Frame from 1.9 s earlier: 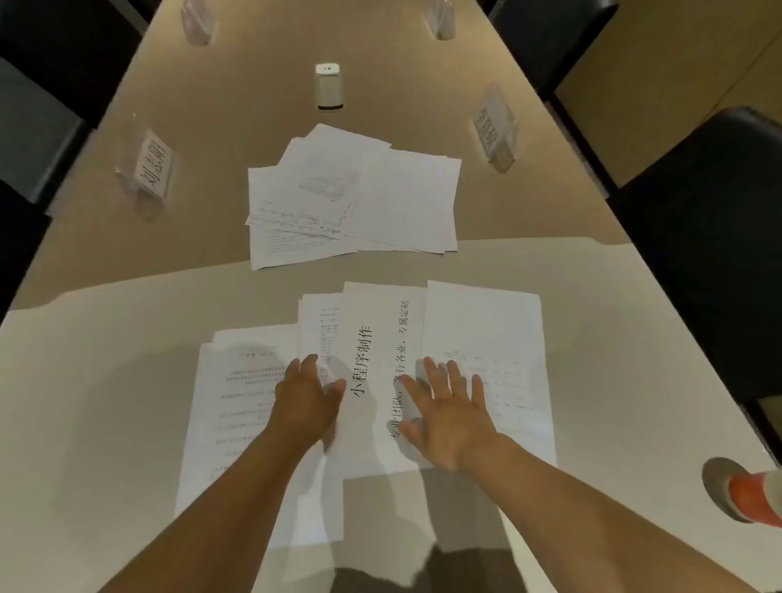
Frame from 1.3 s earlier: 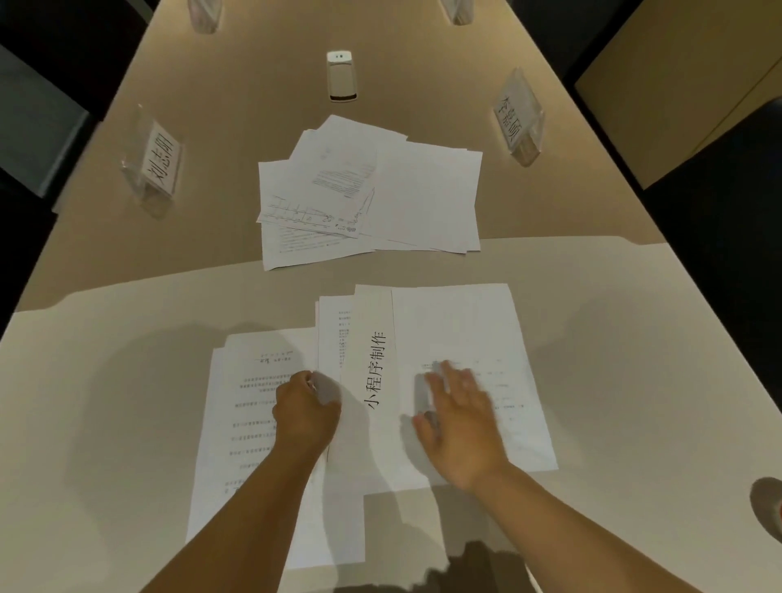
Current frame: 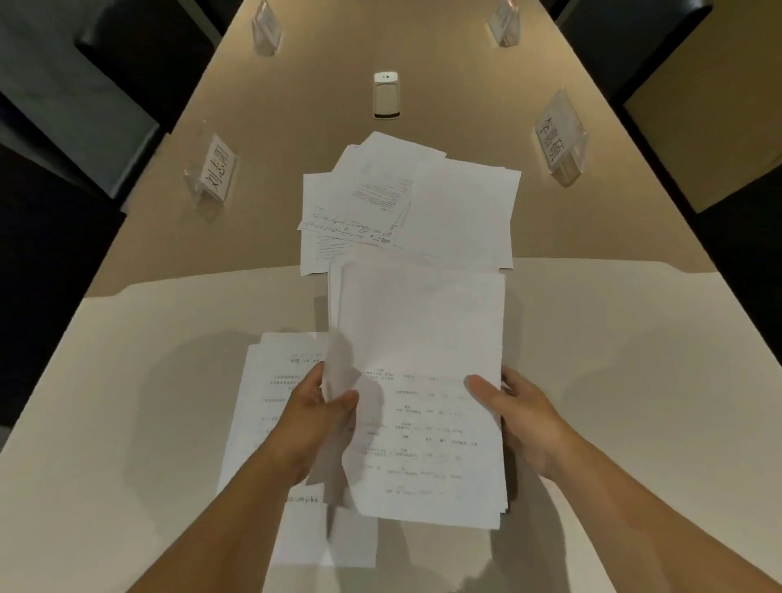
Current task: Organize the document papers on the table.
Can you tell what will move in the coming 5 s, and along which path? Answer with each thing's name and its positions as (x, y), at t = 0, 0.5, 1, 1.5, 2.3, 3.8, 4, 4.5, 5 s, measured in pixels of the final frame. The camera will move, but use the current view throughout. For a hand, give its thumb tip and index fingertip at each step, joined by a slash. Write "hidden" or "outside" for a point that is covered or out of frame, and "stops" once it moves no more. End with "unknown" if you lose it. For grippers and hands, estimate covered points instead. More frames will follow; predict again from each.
stack of white printed papers: (418, 391) (383, 432) (332, 444) (339, 449) (342, 305) (366, 293) (367, 288) (377, 313) (503, 323)
left hand: (355, 392)/(358, 366) (250, 427)/(227, 431) (269, 434)/(269, 432) (271, 437)/(287, 430) (282, 312)/(279, 310) (308, 309)/(303, 285) (311, 314)/(315, 291) (328, 313)/(340, 299) (431, 303)/(448, 269)
right hand: (467, 382)/(472, 369) (413, 424)/(412, 416) (364, 434)/(386, 419) (384, 437)/(388, 419) (395, 335)/(400, 304) (414, 310)/(412, 289) (401, 310)/(410, 287) (420, 312)/(413, 299) (582, 349)/(582, 326)

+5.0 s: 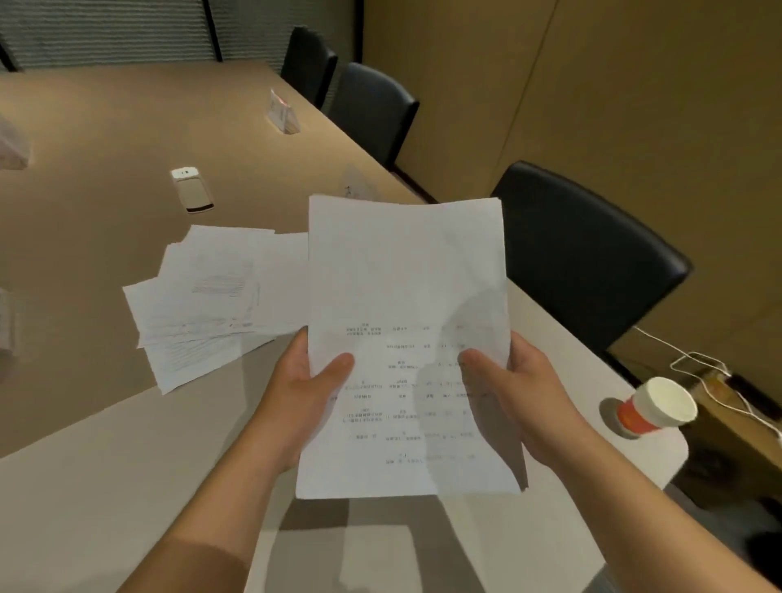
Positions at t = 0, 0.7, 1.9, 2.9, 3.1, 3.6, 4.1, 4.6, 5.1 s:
stack of white printed papers: (409, 348) outside outside (472, 28) (427, 45) (355, 79) (326, 192) (317, 256) (314, 265)
pile of white sheets with text and handwriting: (238, 296) (238, 296) (238, 296) (238, 296) (238, 296) (238, 296) (238, 296) (240, 265) (245, 279)
left hand: (349, 354)/(353, 323) outside outside (470, 37)/(465, 35) (434, 53)/(425, 52) (371, 91)/(361, 91) (338, 213)/(330, 215) (335, 271)/(328, 275) (336, 278)/(331, 278)
right hand: (465, 345)/(459, 330) outside outside (475, 18)/(475, 17) (424, 35)/(423, 35) (345, 67)/(342, 68) (312, 165)/(315, 172) (304, 225)/(261, 220) (302, 235)/(250, 230)

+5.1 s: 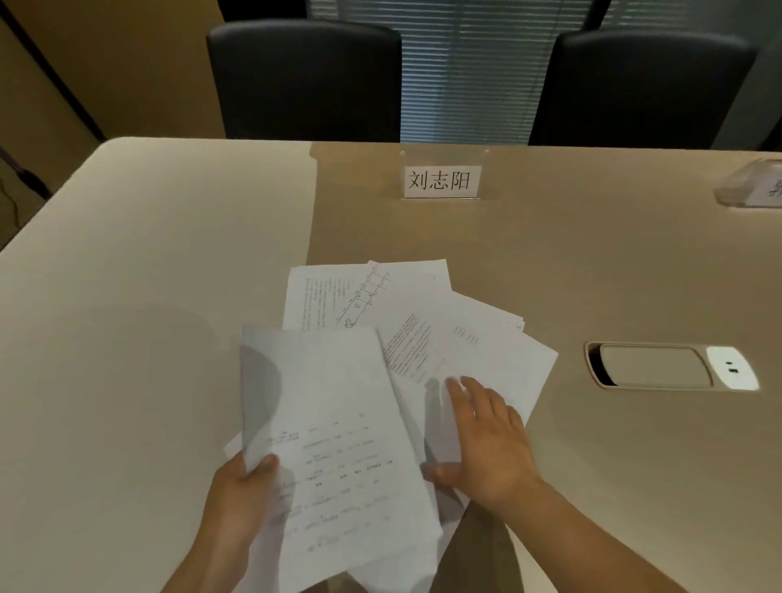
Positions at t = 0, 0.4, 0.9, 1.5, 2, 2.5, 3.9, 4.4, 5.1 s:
stack of white printed papers: (336, 450) (339, 472) (341, 482) (359, 470) (357, 464) (366, 463) (465, 401) (449, 402) (398, 406)
pile of white sheets with text and handwriting: (422, 373) (413, 378) (408, 389) (422, 378) (405, 363) (382, 326) (344, 344) (348, 354) (319, 339)
left hand: (273, 466)/(284, 461) (294, 491)/(282, 488) (292, 503)/(276, 491) (295, 474)/(298, 446) (292, 469)/(288, 451) (300, 470)/(297, 450) (340, 415)/(347, 390) (347, 405)/(332, 371) (348, 404)/(329, 379)
right hand: (417, 464)/(451, 377) (421, 425)/(433, 404) (405, 457)/(406, 426) (420, 456)/(408, 440) (439, 425)/(446, 384) (440, 429)/(442, 410) (500, 424)/(502, 401) (486, 421)/(490, 394) (429, 413)/(437, 405)

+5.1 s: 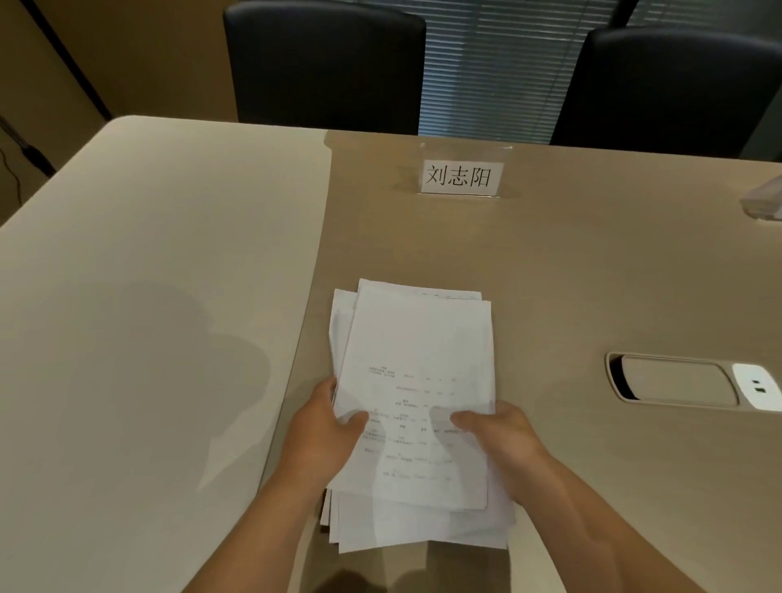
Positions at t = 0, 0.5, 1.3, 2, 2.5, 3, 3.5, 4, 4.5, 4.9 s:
stack of white printed papers: (415, 410) (394, 439) (445, 331) (477, 359) (463, 366) (467, 359) (478, 390) (477, 385) (458, 394) (453, 372)
pile of white sheets with text and handwriting: (342, 336) (320, 365) hidden hidden hidden hidden hidden hidden hidden hidden
left hand: (363, 405)/(343, 378) (349, 434)/(338, 429) (357, 397)/(357, 369) (401, 374)/(395, 344) (402, 393)/(379, 347) (377, 374)/(379, 346) (407, 349)/(417, 349) (346, 378)/(351, 341) (358, 409)/(347, 378) (357, 387)/(353, 358)
right hand: (448, 419)/(455, 410) (446, 464)/(447, 429) (506, 411)/(515, 372) (523, 396)/(531, 372) (519, 400)/(535, 370) (520, 388)/(571, 341) (563, 322)/(563, 324) (602, 368)/(608, 350) (556, 416)/(566, 385) (545, 392)/(555, 368)

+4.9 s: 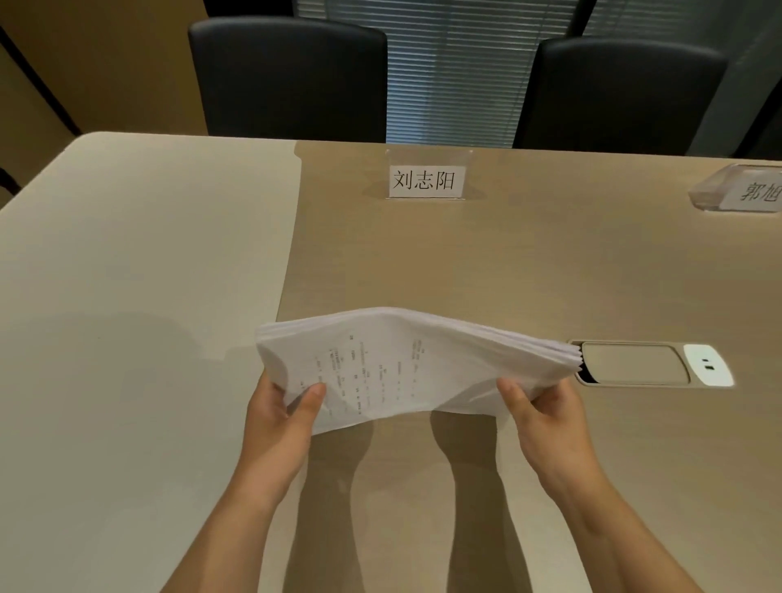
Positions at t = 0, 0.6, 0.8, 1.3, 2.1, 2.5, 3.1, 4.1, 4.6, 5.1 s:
stack of white printed papers: (413, 364) (413, 369) (410, 366) (422, 340) (411, 357) (418, 366) (460, 485) hidden hidden hidden
left hand: (321, 384)/(316, 355) (319, 384)/(306, 359) (315, 382)/(306, 355) (314, 339)/(262, 258) (334, 360)/(346, 352) (362, 392)/(363, 380) (290, 532)/(324, 474) unknown
right hand: (501, 379)/(509, 355) (496, 386)/(510, 357) (500, 382)/(508, 355) (521, 322)/(532, 319) (455, 396)/(452, 368) (453, 393)/(448, 381) (604, 524)/(552, 438) unknown

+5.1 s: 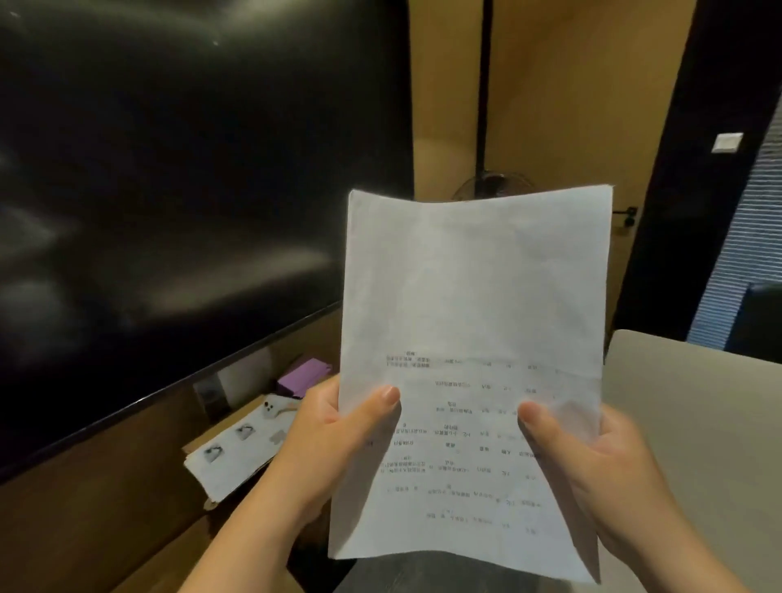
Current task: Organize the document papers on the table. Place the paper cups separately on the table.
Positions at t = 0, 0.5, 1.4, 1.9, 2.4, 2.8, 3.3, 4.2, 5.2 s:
stack of white printed papers: (470, 379) (508, 285) (682, 275) (699, 287) (678, 314) (680, 321) (682, 324) (696, 312) hidden
left hand: (395, 386)/(411, 376) (476, 270)/(488, 272) (653, 265)/(663, 269) (687, 292)/(706, 291) (677, 321)/(690, 325) (676, 327)/(688, 335) (680, 331)/(686, 337) (708, 372)/(705, 371) (675, 515)/(689, 529)
right hand: (525, 406)/(513, 395) (544, 305)/(540, 299) (701, 299)/(708, 298) (708, 316)/(714, 322) (675, 350)/(674, 351) (672, 359)/(678, 362) (673, 365)/(683, 371) (664, 386)/(664, 379) (615, 588)/outside

